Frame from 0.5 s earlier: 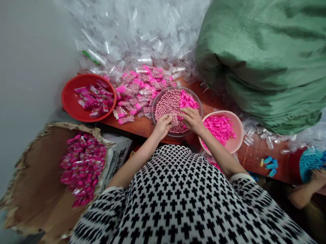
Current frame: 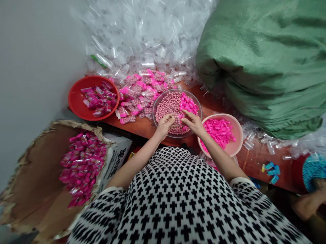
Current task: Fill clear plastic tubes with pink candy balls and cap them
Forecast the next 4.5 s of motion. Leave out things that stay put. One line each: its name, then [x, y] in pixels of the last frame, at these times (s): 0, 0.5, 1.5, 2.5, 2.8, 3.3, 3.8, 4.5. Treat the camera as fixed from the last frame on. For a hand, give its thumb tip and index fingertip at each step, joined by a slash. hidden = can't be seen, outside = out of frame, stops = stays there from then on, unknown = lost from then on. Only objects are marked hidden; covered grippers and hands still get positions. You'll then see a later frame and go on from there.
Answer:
clear tube of pink candy: [176, 119] [176, 119] [170, 111] [150, 105] hidden hidden hidden hidden
pink plastic cap: [185, 116] [184, 114] [176, 110] [157, 103] hidden hidden hidden hidden
clear tube of pink candy: hidden hidden hidden hidden hidden [173, 112] [176, 114] [167, 120]
left hand: [176, 118]/[177, 116] [178, 119]/[180, 116] [173, 112]/[175, 109] [153, 105]/[154, 102] unknown
right hand: [181, 119]/[179, 114] [184, 117]/[182, 111] [188, 111]/[183, 106] [169, 115]/[171, 113] [173, 116]/[174, 111] [174, 116]/[175, 111] [181, 117]/[182, 115] [195, 121]/[194, 122]

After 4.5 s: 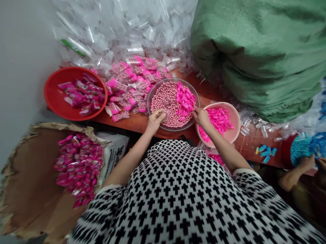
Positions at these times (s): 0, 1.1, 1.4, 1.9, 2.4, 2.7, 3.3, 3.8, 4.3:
clear tube of pink candy: [164, 114] [176, 114] [175, 114] [172, 114] [169, 110] [161, 109] [167, 112] [163, 110] [128, 59]
pink plastic cap: [194, 112] [183, 111] [181, 111] [178, 111] [175, 109] [168, 112] [171, 112] [167, 110] [138, 61]
left hand: [166, 114]/[165, 110] [178, 112]/[177, 110] [178, 115]/[179, 112] [175, 113]/[177, 111] [172, 105]/[175, 110] [162, 99]/[164, 108] [165, 102]/[170, 108] [161, 99]/[166, 106] [135, 68]/[137, 81]
right hand: [193, 112]/[192, 113] [183, 112]/[182, 108] [181, 115]/[180, 109] [176, 115]/[176, 112] [169, 113]/[169, 108] [175, 116]/[173, 104] [171, 106]/[166, 109] [165, 104]/[160, 108] [161, 104]/[162, 103]

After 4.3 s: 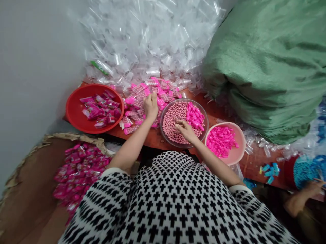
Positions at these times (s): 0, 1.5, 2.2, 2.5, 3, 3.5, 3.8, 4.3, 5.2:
clear tube of pink candy: hidden [188, 128] [179, 128] [176, 127] [184, 131] [187, 133] [185, 134] [186, 130] [176, 122]
pink plastic cap: hidden hidden hidden [191, 125] [193, 131] [193, 131] [191, 130] [191, 129] [180, 117]
left hand: [156, 91]/[156, 101] [188, 131]/[187, 127] [181, 129]/[180, 124] [180, 128]/[179, 124] [185, 133]/[186, 129] [188, 134]/[189, 130] [188, 134]/[189, 134] [190, 133]/[189, 132] [182, 120]/[179, 120]
right hand: [176, 123]/[175, 121] [189, 135]/[187, 130] [194, 131]/[192, 130] [187, 128]/[188, 128] [191, 132]/[194, 129] [191, 134]/[194, 132] [190, 138]/[195, 136] [189, 139]/[184, 124] [175, 130]/[179, 112]

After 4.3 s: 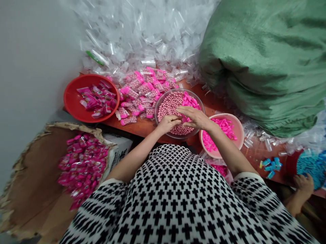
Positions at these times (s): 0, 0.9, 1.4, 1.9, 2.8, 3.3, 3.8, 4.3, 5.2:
clear tube of pink candy: [178, 119] [169, 112] [130, 85] hidden hidden hidden hidden hidden hidden
pink plastic cap: [183, 118] [173, 107] [137, 81] hidden hidden hidden hidden hidden hidden
clear tube of pink candy: hidden hidden hidden [175, 113] [174, 111] [176, 114] [179, 117] [179, 118] [178, 119]
left hand: [183, 122]/[182, 121] [175, 109]/[172, 110] [139, 86]/[132, 78] [175, 115]/[176, 112] [175, 113]/[174, 109] [178, 116]/[178, 113] [178, 118]/[179, 117] [180, 120]/[179, 116] [180, 121]/[181, 117]
right hand: [181, 128]/[176, 113] [168, 119]/[173, 102] [168, 116]/[171, 109] [175, 117]/[175, 110] [186, 119]/[185, 119] [184, 115]/[187, 112] [184, 122]/[181, 119] [183, 116]/[180, 110] [182, 120]/[185, 115]

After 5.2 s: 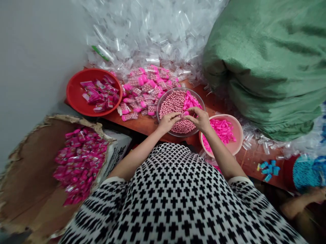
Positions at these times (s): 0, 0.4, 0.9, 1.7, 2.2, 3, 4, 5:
right hand: [183, 117]/[186, 112] [181, 119]/[188, 119] [189, 109]/[187, 109] [182, 110]/[180, 113] [185, 83]/[187, 83] [189, 83]/[189, 87] [193, 90]/[193, 89] [201, 96]/[195, 92]

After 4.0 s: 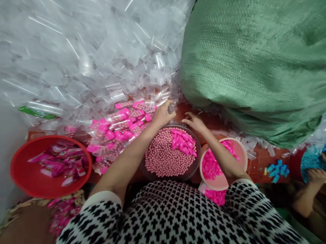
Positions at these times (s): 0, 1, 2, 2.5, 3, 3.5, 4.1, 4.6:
bunch of empty clear tubes: [172, 108] [180, 107] [186, 139] [184, 179] [170, 176] [166, 156] hidden hidden
clear tube of pink candy: hidden hidden hidden hidden hidden hidden [159, 159] [166, 162]
left hand: [173, 113]/[174, 105] [181, 113]/[183, 112] [191, 145]/[187, 129] [180, 181]/[183, 156] [162, 180]/[170, 151] [165, 148]/[167, 145] [159, 161]/[162, 158] [169, 164]/[167, 160]
right hand: [182, 119]/[182, 115] [193, 119]/[185, 115] [193, 150]/[194, 138] [191, 199]/[186, 172] [171, 183]/[173, 161] [168, 158]/[167, 150] [165, 161]/[169, 146] [170, 166]/[173, 147]

